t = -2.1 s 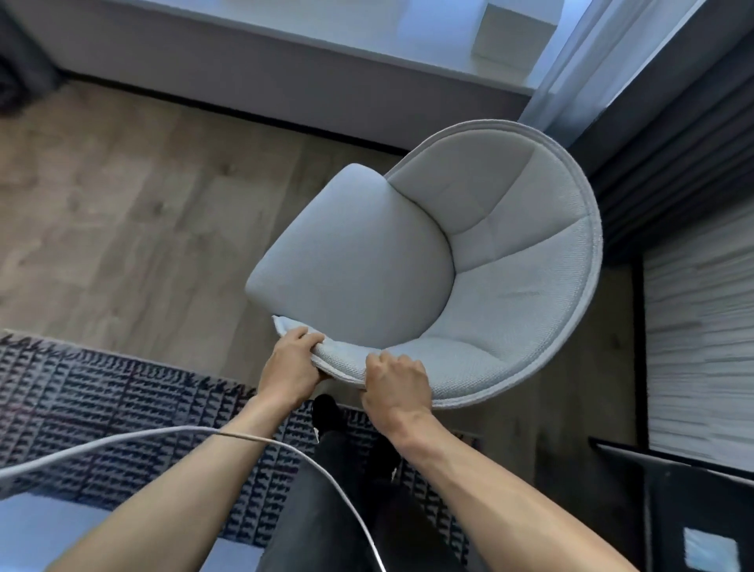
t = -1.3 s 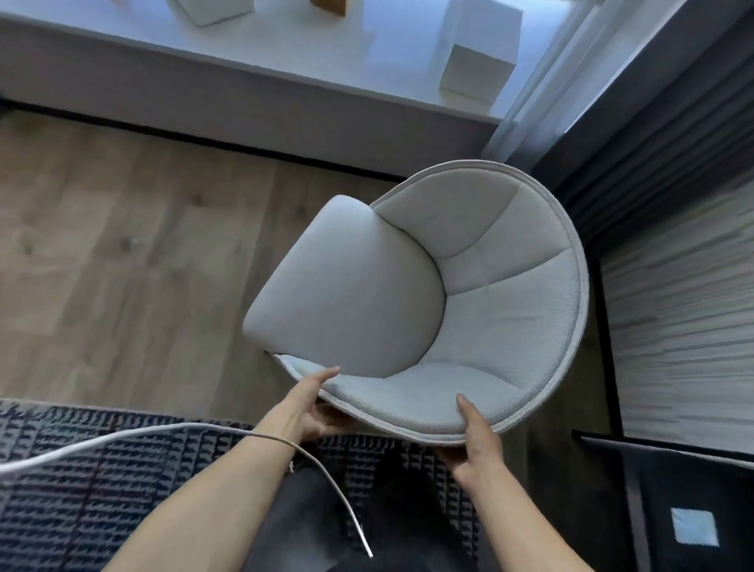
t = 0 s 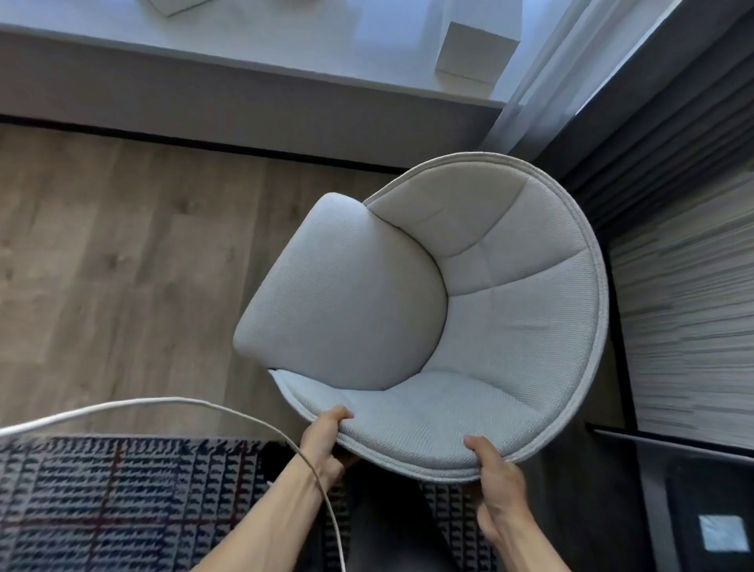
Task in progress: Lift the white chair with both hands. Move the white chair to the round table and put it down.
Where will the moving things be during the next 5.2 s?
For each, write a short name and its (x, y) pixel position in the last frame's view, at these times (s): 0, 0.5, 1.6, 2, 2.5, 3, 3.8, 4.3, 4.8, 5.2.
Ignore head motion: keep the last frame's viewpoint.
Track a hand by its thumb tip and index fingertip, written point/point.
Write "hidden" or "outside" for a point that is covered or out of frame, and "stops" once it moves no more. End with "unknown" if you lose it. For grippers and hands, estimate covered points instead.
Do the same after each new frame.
white upholstered chair: (430, 316) (282, 282) (60, 206) outside outside outside outside outside outside outside
left hand: (358, 420)/(355, 414) (245, 376)/(245, 374) (68, 333)/(74, 334) outside outside outside outside outside outside outside
right hand: (461, 441)/(463, 433) (346, 384)/(350, 384) (145, 313)/(165, 318) outside outside outside outside outside outside outside

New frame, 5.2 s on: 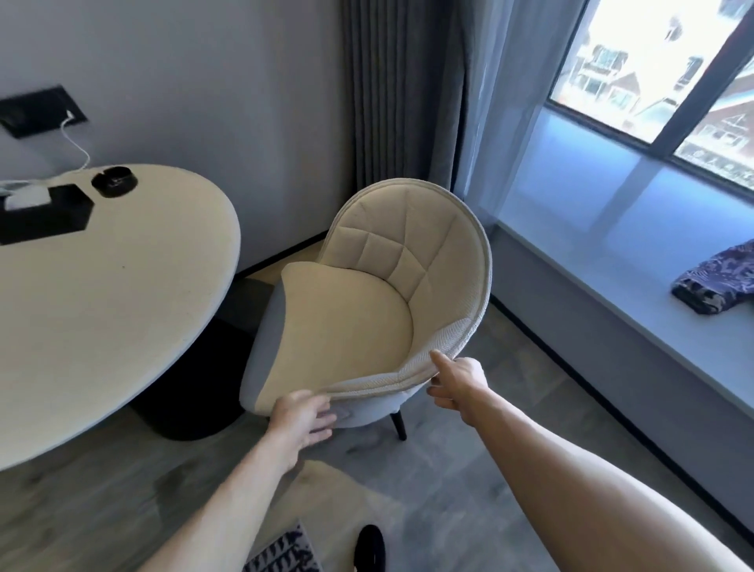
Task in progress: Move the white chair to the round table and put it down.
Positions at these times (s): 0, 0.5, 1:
white upholstered chair: (375, 313) (366, 315) (361, 329)
left hand: (326, 395)/(320, 396) (350, 414)/(362, 401) (338, 430)/(348, 418)
right hand: (434, 351)/(433, 373) (449, 359)/(450, 365) (446, 386)/(451, 397)

